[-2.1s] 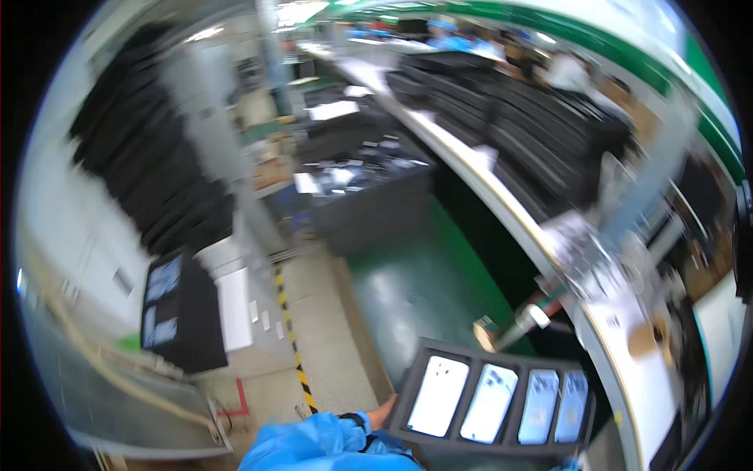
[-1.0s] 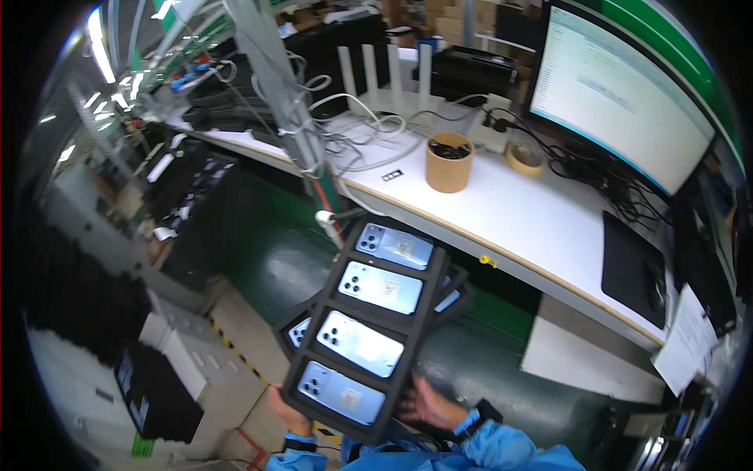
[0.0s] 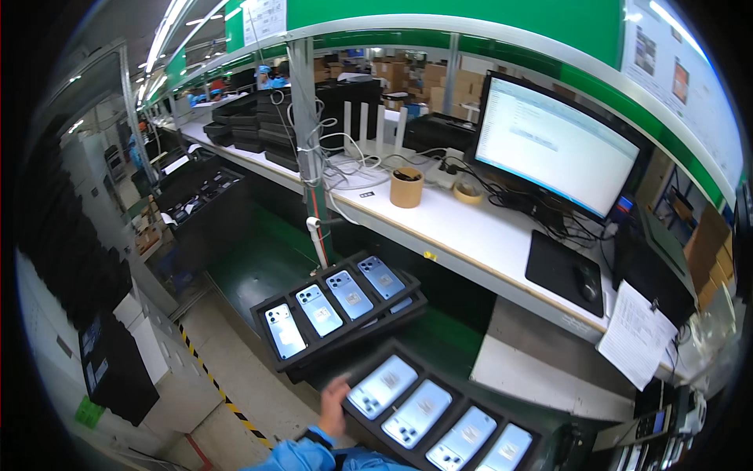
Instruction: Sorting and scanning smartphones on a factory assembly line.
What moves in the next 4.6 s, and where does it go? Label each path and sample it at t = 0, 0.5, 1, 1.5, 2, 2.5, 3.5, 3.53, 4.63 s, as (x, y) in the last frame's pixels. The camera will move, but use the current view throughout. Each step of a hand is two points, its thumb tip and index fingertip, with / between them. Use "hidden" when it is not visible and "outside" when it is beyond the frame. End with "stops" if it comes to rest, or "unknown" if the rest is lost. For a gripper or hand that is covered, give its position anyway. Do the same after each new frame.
black foam phone tray: (440, 426) (451, 426) (476, 425) (465, 396) (480, 402) stops
light blue smartphone: (506, 451) (510, 440) (528, 439) (522, 408) (532, 421) stops
light blue smartphone: (462, 439) (474, 435) (495, 431) (482, 403) (500, 415) stops
light blue smartphone: (416, 413) (434, 417) (462, 421) (446, 398) (472, 387) stops
light blue smartphone: (381, 386) (396, 401) (430, 404) (411, 383) (432, 380) stops
left hand: (344, 387)/(346, 374) (351, 418)/(356, 398) (376, 404)/(382, 395) (366, 380)/(369, 379) (364, 402)/(366, 399) (530, 401)/(535, 401) (540, 416)/(547, 400) (542, 416)/(549, 401) (546, 413)/(557, 396)
right hand: outside/(509, 470) (533, 451)/(519, 453) (549, 448)/(536, 439) (544, 430)/(548, 406) (570, 436)/(591, 427) (553, 440)/(577, 415) (565, 437)/(582, 421) stops

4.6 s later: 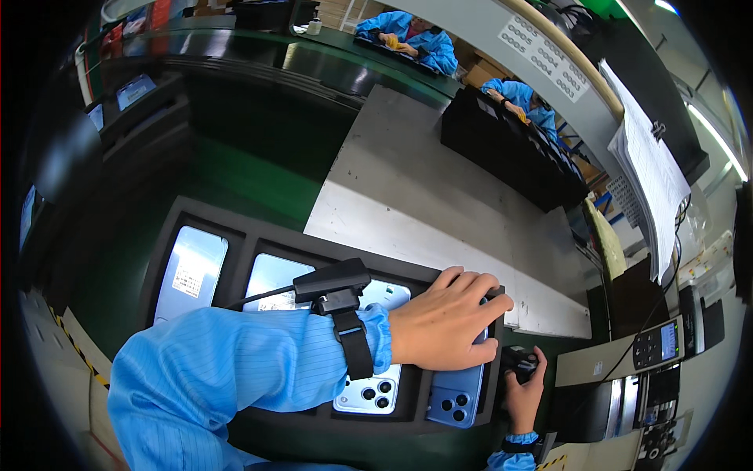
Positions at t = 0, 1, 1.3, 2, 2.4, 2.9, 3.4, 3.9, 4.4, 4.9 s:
black handheld barcode scanner: (520, 365) (524, 359) (521, 367) (521, 367) (521, 367) (521, 367) (529, 365) (435, 376) (532, 374) (520, 351)
light blue smartphone: (460, 379) (463, 370) (458, 374) (455, 377) (462, 372) (454, 368) (456, 357) stops
white printed barcode label: hidden hidden hidden (639, 390) (606, 409) (478, 372) stops
left hand: (487, 341)/(502, 303) (482, 341)/(502, 304) (481, 341)/(500, 306) (483, 340)/(500, 305) (478, 336)/(504, 290) (468, 339)/(477, 300) (425, 318)/(441, 282) (403, 302)/(416, 274) (395, 319)/(411, 296) (372, 323)/(401, 290)
right hand: (511, 374)/(536, 348) (511, 370)/(537, 345) (559, 379)/(583, 368) (637, 376)/(636, 370) (595, 400)/(590, 396) (490, 391)/(489, 401) (521, 369)/(524, 368) (421, 403)/(459, 323) (514, 390)/(555, 348) (504, 363)/(534, 337)

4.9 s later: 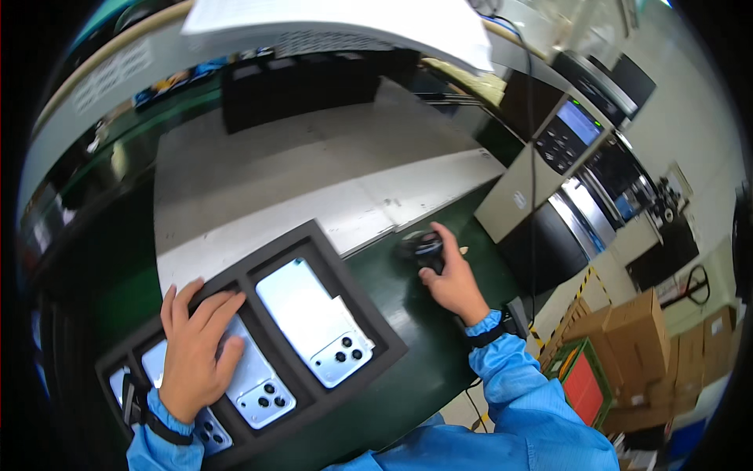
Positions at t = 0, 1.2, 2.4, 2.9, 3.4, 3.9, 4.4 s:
white printed barcode label: hidden hidden hidden (602, 201) (523, 241) (289, 374) (289, 374)
left hand: (238, 343)/(239, 302) (242, 324)/(232, 282) (234, 328)/(224, 287) (232, 326)/(224, 288) (242, 322)/(234, 286) (257, 324)/(240, 297) (227, 319)/(214, 295)
right hand: (427, 271)/(438, 227) (422, 264)/(422, 222) (437, 251)/(456, 213) (588, 187)/(578, 182) (516, 248)/(506, 251) (335, 363)/(343, 361) (435, 268)/(438, 259)

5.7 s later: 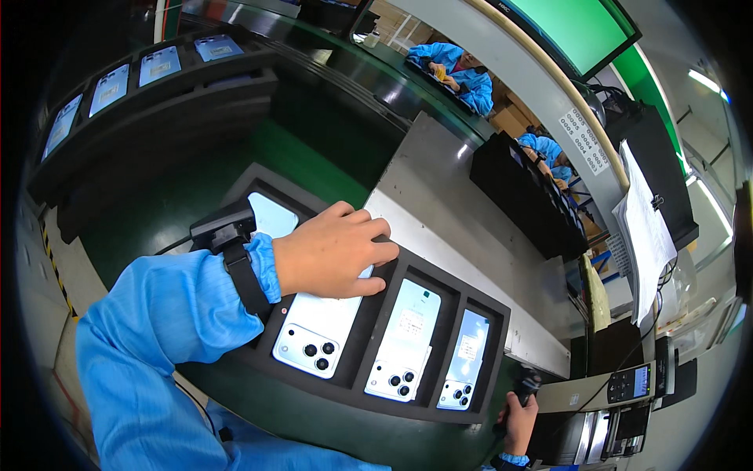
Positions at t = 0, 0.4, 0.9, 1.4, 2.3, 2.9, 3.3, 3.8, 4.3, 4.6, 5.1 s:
black handheld barcode scanner: (526, 389) (502, 374) (501, 378) (501, 378) (501, 378) (501, 378) (501, 378) (501, 378) (501, 378) (501, 378) (546, 374)
light blue smartphone: (322, 316) (325, 315) (342, 307) (334, 310) (330, 310) (319, 304) (322, 300) (338, 306) (333, 311) (360, 311) (323, 301)
light blue smartphone: (269, 221) (269, 221) (269, 221) (269, 221) (269, 221) (269, 221) (269, 221) (269, 221) (269, 221) (269, 221) (245, 254)
white printed barcode label: hidden hidden hidden hidden hidden (624, 409) (606, 428) (516, 367) (339, 318) stops
left hand: (375, 281)/(376, 260) (364, 263)/(365, 249) (358, 255)/(363, 240) (355, 255)/(359, 237) (347, 255)/(350, 236) (336, 244)/(338, 225) (343, 241)/(347, 224) (356, 249)/(358, 231) (365, 263)/(369, 247) (348, 242)/(374, 173) (169, 248)/(207, 224)
right hand: (511, 394)/(512, 396) (490, 381)/(491, 381) (650, 417)/(610, 452) (654, 449)/outside (639, 459)/outside (602, 391)/(591, 381) (607, 413)/(598, 408) (506, 390)/(485, 394) (396, 367)/(406, 378) (507, 399)/(520, 394) (533, 378)/(524, 365)

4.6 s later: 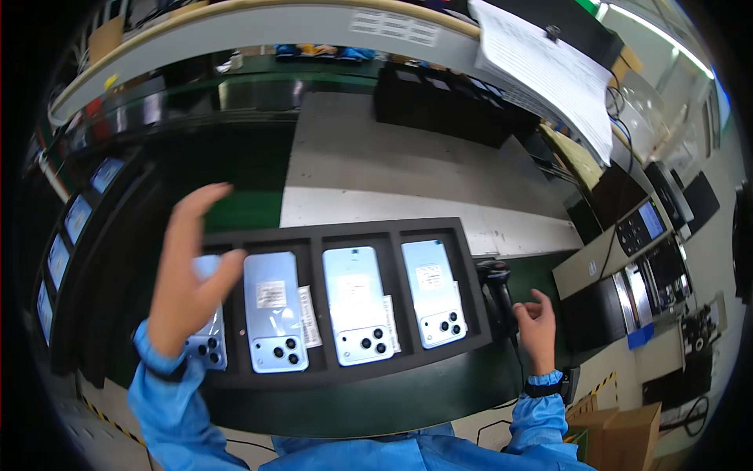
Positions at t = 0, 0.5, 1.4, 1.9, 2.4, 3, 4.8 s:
black foam phone tray: (320, 306) (316, 307) (354, 305) stops
black handheld barcode scanner: (497, 288) (529, 264) (282, 342) (277, 338) (554, 295) (530, 277) hidden
light blue smartphone: (434, 293) (432, 294) (465, 287) stops
light blue smartphone: (358, 305) (354, 306) (395, 307) stops
light blue smartphone: (274, 311) (271, 314) (306, 328) stops
light blue smartphone: (208, 318) (199, 316) (233, 339) (233, 339) (233, 339) (237, 330) (223, 335)
white printed barcode label: (391, 324) (390, 325) (431, 304) stops
white printed barcode label: (309, 316) (305, 316) (354, 315) stops
left hand: (229, 264)/(214, 198) (144, 348)/(161, 312) (203, 354)/(164, 313) (219, 273)/(243, 252) (270, 300)/(253, 240) (257, 301)/(230, 235) (251, 286)/(232, 239)
right hand: (515, 303)/(528, 290) (520, 273)/(506, 264) (275, 355)/(275, 349) (270, 352)/(268, 344) (541, 301)/(541, 294) (522, 286)/(525, 286) unknown

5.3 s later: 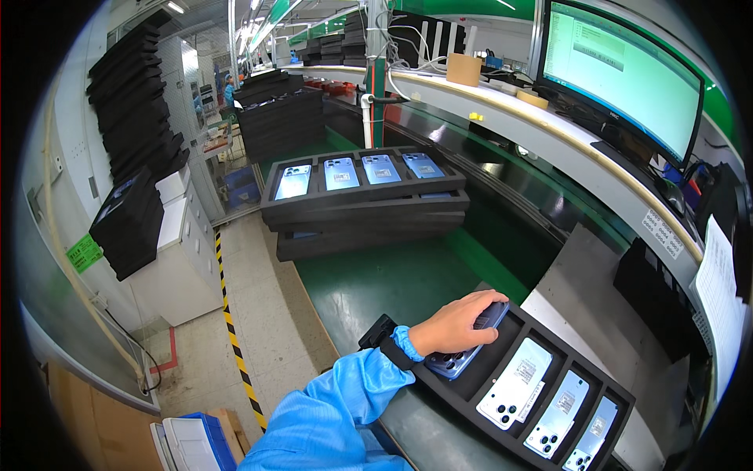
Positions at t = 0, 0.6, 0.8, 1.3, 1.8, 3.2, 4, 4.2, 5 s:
black foam phone tray: (539, 398) (539, 398) (539, 398) (539, 398) (539, 398) (527, 391) (598, 341) stops
black handheld barcode scanner: hidden hidden hidden hidden hidden outside outside outside (603, 455)
light blue smartphone: (592, 436) (592, 436) (592, 436) (592, 436) hidden (585, 435) (629, 377) stops
light blue smartphone: (558, 413) (558, 413) (558, 413) (558, 413) (558, 413) (548, 411) (610, 354) stops
light blue smartphone: (514, 384) (514, 384) (514, 384) (514, 384) (514, 384) (510, 378) (586, 326) stops
light blue smartphone: (467, 341) (461, 341) (475, 341) (469, 337) (469, 337) (469, 339) (566, 299) stops
white printed barcode label: hidden hidden hidden hidden hidden (600, 451) (646, 398) (646, 398) hidden
white printed barcode label: (566, 434) (566, 434) hidden hidden hidden (549, 437) (612, 373) stops
white printed barcode label: (531, 402) (531, 402) (531, 402) hidden hidden (514, 396) (592, 343) stops
white printed barcode label: hidden (658, 460) (582, 393) (495, 351) (475, 364) (460, 365) (563, 318) stops
left hand: (493, 334)/(502, 298) (489, 333)/(497, 299) (494, 332)/(502, 297) (489, 325)/(499, 289) (483, 325)/(498, 291) (408, 393)/(428, 330) (535, 307)/(539, 291) (575, 353)/(586, 340) (599, 415)/(607, 406)

